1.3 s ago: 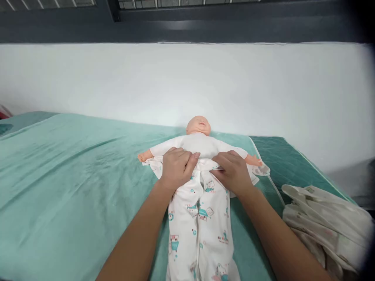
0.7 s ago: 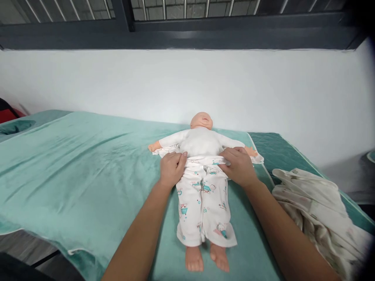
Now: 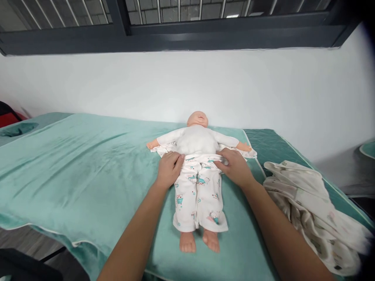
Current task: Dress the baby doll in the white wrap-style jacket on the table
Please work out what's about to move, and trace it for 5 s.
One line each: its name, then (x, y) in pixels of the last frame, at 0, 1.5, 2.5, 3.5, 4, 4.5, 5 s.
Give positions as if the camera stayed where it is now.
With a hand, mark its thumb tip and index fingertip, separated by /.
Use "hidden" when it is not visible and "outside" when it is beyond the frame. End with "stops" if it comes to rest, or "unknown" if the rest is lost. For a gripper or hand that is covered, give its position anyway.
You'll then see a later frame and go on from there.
left hand: (184, 156)/(180, 166) (178, 163)/(182, 164) (189, 163)/(186, 161) (183, 161)/(182, 159) (182, 161)/(182, 160) (187, 171)/(183, 177) (177, 187)/(183, 180)
right hand: (216, 160)/(217, 158) (210, 173)/(218, 172) (211, 170)/(219, 172) unknown

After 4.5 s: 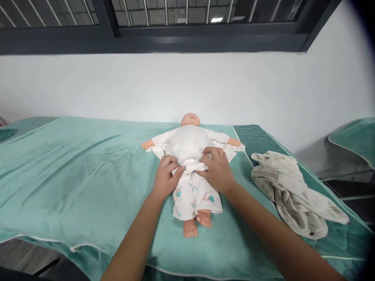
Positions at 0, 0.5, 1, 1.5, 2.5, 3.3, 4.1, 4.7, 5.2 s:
baby doll with white cloth body: (189, 150) (189, 150) (189, 150) (189, 150) (189, 150) (189, 150) (189, 150) (190, 145) (158, 134)
white baby pants with teal print: (195, 190) (195, 190) (192, 171) (195, 178) (197, 242) hidden (121, 220) (142, 174) (142, 174)
left hand: (183, 166)/(180, 173) (174, 182)/(179, 176) (173, 167)/(178, 161) (179, 196)/(180, 170) (189, 260)/(183, 245) unknown
right hand: (195, 168)/(200, 163) (205, 179)/(209, 170) (203, 162)/(210, 160) (208, 174)/(209, 172) (244, 274)/(247, 254) unknown

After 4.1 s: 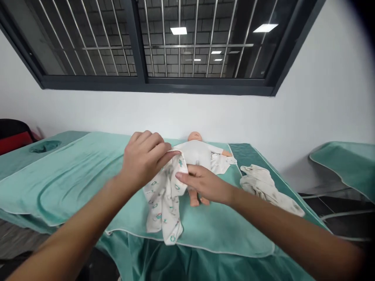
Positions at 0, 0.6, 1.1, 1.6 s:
baby doll with white cloth body: (197, 158) (197, 158) (175, 150) (147, 151)
white baby pants with teal print: (165, 193) (164, 176) stops
left hand: (174, 153)/(167, 152) (190, 160)/(190, 163) (166, 146)/(171, 150) (139, 150)/(141, 156)
right hand: (177, 177)/(179, 183) (198, 138)/(206, 136) (179, 133)/(182, 134) (160, 137)/(165, 137)

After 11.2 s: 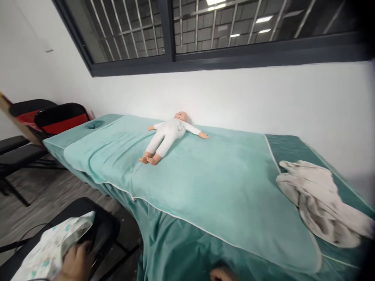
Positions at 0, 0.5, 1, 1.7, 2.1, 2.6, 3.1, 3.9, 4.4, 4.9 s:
white wrap-style baby jacket: (316, 195) (316, 195) (316, 195) (248, 162) (229, 178) (226, 183) (237, 178) (231, 177) (217, 180) (231, 184)
cream printed baby garment: (323, 222) (323, 222) (323, 222) (260, 191) hidden hidden hidden (253, 199) (252, 177) hidden

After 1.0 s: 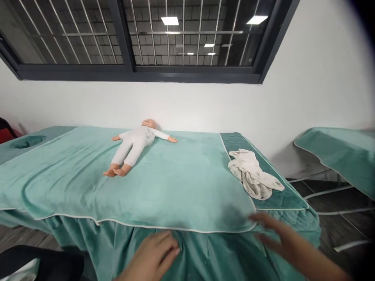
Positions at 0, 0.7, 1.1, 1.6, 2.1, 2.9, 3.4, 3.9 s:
white wrap-style baby jacket: (252, 172) (207, 158) (196, 175) (194, 179) (201, 173) (197, 173) (186, 178) (198, 179)
cream printed baby garment: (256, 188) (217, 178) hidden hidden hidden (213, 186) (210, 169) hidden
left hand: (182, 238)/(183, 243) (178, 168)/(178, 160) (179, 169)/(180, 164) (183, 168)/(186, 173) (185, 171)/(184, 165) (175, 168)/(179, 166) (179, 175)/(179, 166) (176, 172)/(178, 165)
right hand: (252, 207)/(252, 195) (209, 149)/(206, 148) (212, 156)/(210, 156) (197, 169)/(195, 164) (205, 161)/(206, 157) (215, 160)/(214, 161) (190, 179)/(193, 175) unknown

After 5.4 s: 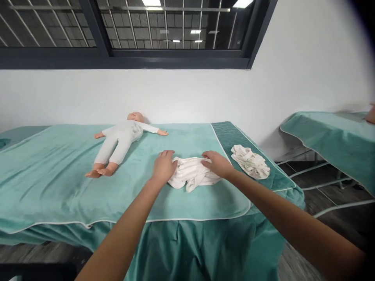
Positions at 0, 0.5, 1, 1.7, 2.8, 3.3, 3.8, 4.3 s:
white wrap-style baby jacket: (192, 172) (195, 165) (196, 155) (185, 163) (182, 159) (181, 150) stops
left hand: (175, 161)/(174, 154) (186, 138)/(189, 134) (172, 121)/(177, 116) unknown
right hand: (204, 161)/(203, 157) (204, 144)/(205, 138) (235, 137)/(224, 135) (214, 139)/(216, 142) (189, 146)/(192, 141) (187, 139)/(191, 133) (186, 139)/(192, 132) (186, 140)/(192, 136)

